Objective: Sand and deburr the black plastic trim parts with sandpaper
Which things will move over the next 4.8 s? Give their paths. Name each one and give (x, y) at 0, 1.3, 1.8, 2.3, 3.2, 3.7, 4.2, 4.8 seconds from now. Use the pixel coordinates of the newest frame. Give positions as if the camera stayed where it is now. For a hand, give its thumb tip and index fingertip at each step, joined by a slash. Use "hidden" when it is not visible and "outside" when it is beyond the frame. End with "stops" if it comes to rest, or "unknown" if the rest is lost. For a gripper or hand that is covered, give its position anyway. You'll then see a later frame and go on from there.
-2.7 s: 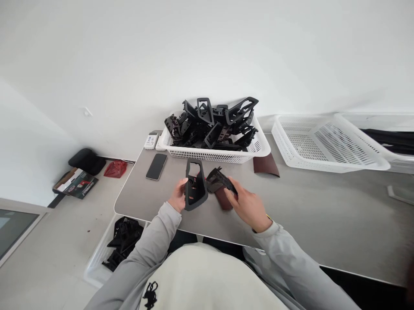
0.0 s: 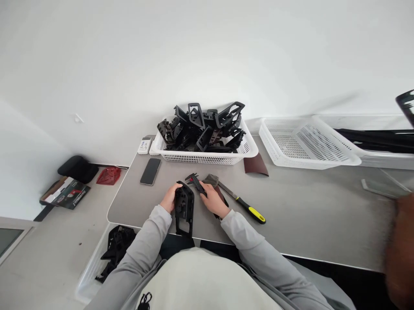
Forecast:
black plastic trim frame: (184, 209) (191, 206) (191, 211) stops
metal file with yellow and black handle: (237, 198) (226, 197) (223, 196) (224, 200) (227, 193) (226, 195) stops
left hand: (182, 184)/(182, 188) (192, 177)/(193, 179) (196, 183)/(194, 184) (194, 176)/(195, 185) (200, 190)/(196, 186) (194, 180)/(198, 186) (190, 173)/(200, 188) (191, 174)/(200, 189)
right hand: (203, 194)/(197, 181) (212, 189)/(206, 183) (214, 190)/(207, 184) (212, 196)/(204, 192) (218, 189)/(211, 184) (216, 191)/(208, 184) (212, 194)/(205, 187) (212, 193)/(206, 187)

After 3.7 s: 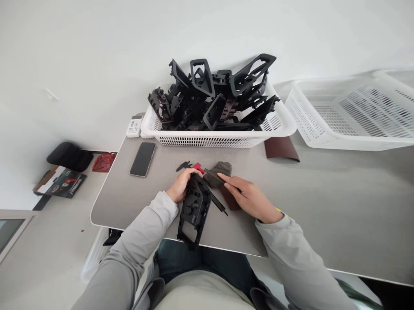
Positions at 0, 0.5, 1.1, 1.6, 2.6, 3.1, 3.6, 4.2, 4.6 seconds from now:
black plastic trim frame: (194, 211) (192, 212) (192, 212) (194, 210) (206, 216) (204, 225) (205, 221) (213, 209) (189, 201)
metal file with yellow and black handle: (245, 192) (239, 193) (241, 192) (246, 192) (249, 192) (258, 206) (260, 205) (246, 189) (248, 191)
left hand: (197, 170)/(201, 177) (191, 160)/(204, 179) (193, 161)/(205, 180) (201, 173)/(204, 177) (206, 183)/(209, 178) (207, 193)/(205, 183) (206, 189)/(203, 178) (203, 182)/(201, 173) (200, 172)/(203, 167)
right hand: (226, 183)/(214, 173) (221, 187)/(210, 177) (220, 186)/(212, 177) (225, 182)/(216, 173) (230, 179)/(222, 169) (230, 197)/(218, 186) (231, 193)/(221, 183) (226, 176)/(217, 167) (229, 182)/(218, 173)

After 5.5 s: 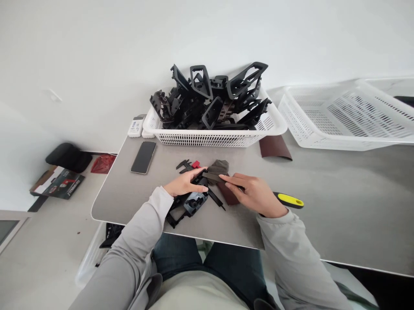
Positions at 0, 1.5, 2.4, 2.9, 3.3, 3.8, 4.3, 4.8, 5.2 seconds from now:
black plastic trim frame: (189, 200) (194, 196) (209, 197) (201, 205) (195, 205) (182, 205) (181, 204) (197, 202) (200, 205)
metal file with yellow and black handle: (251, 189) (242, 187) (233, 188) (223, 191) (228, 189) (243, 197) (243, 199) (228, 195) (225, 194)
left hand: (208, 191)/(211, 168) (196, 165)/(195, 164) (203, 170)/(201, 169) (203, 173)/(198, 170) (201, 170)/(197, 170) (197, 177)/(198, 175) (196, 178)/(197, 175) (201, 171)/(195, 167) (203, 174)/(197, 167)
right hand: (227, 183)/(217, 177) (217, 180)/(220, 165) (215, 181)/(213, 170) (207, 187)/(206, 168) (213, 182)/(206, 173) (218, 191)/(209, 188) (217, 193)/(210, 189) (207, 193)/(205, 187) (207, 192)/(205, 189)

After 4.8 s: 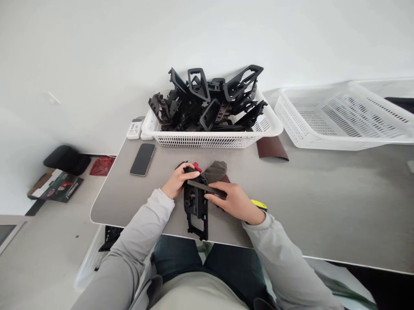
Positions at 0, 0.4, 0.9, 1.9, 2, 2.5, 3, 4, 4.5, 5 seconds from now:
black plastic trim frame: (196, 203) (199, 206) (202, 206) (194, 202) (193, 201) (193, 201) (192, 200) (198, 194) (204, 192) (198, 190)
metal file with yellow and black handle: (226, 195) (224, 195) (224, 194) (240, 191) (241, 191) (246, 192) (219, 203) (230, 194) (239, 190) (239, 189)
left hand: (200, 172)/(194, 169) (202, 175)/(196, 169) (203, 175)/(197, 170) (194, 171)/(188, 168) (193, 171)/(187, 168) (193, 171)/(187, 168) (198, 171)/(187, 164) stops
right hand: (206, 195)/(204, 189) (206, 193)/(204, 191) (208, 191)/(204, 189) (217, 184)/(211, 177) (217, 185)/(211, 177) (219, 183)/(214, 175) (201, 207)/(195, 191) (210, 190)/(204, 182) (217, 178)/(214, 173) (217, 177)/(215, 172)

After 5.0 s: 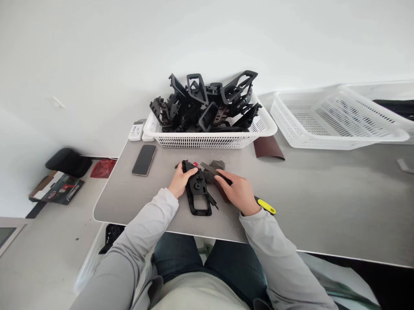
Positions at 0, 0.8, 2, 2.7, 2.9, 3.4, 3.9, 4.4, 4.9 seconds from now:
black plastic trim frame: (197, 189) (197, 188) (195, 189) (198, 192) (197, 191) (196, 189) (195, 187) (196, 184) (207, 180)
metal file with yellow and black handle: (237, 187) (234, 188) (235, 188) (233, 188) (235, 190) (239, 189) (237, 188) (226, 199) (231, 195)
left hand: (198, 168)/(189, 162) (196, 164)/(189, 163) (197, 169)/(191, 163) (196, 167)/(193, 162) (195, 167)/(192, 162) (198, 167)/(192, 163) (187, 159)/(188, 162) (180, 157)/(187, 162) (204, 179)/(205, 177)
right hand: (216, 176)/(214, 171) (214, 180)/(210, 174) (214, 179)/(212, 173) (211, 182)/(209, 175) (213, 181)/(210, 175) (218, 176)/(217, 171) (217, 181)/(215, 174) (205, 181)/(206, 176) (215, 176)/(213, 175)

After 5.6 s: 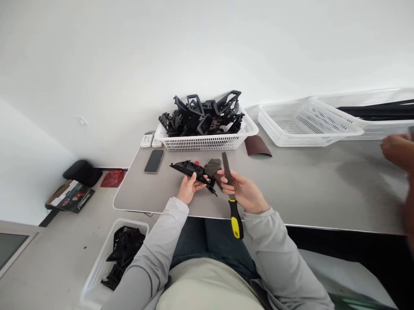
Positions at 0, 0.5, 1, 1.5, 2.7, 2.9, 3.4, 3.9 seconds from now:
metal file with yellow and black handle: (232, 195) (225, 232) (225, 233) (228, 228) (225, 220) (225, 224) stops
left hand: (198, 172)/(197, 171) (201, 177)/(199, 174) (207, 183)/(196, 175) (204, 182)/(203, 178) (203, 182)/(205, 178) (199, 179)/(199, 178) (203, 183)/(200, 183) (209, 190)/(205, 187)
right hand: (228, 169)/(217, 174) (215, 200)/(213, 203) (211, 202)/(210, 200) (212, 200)/(211, 200) (212, 201)/(210, 198) (214, 197)/(213, 196) (211, 191)/(208, 187) (213, 194)/(206, 188)

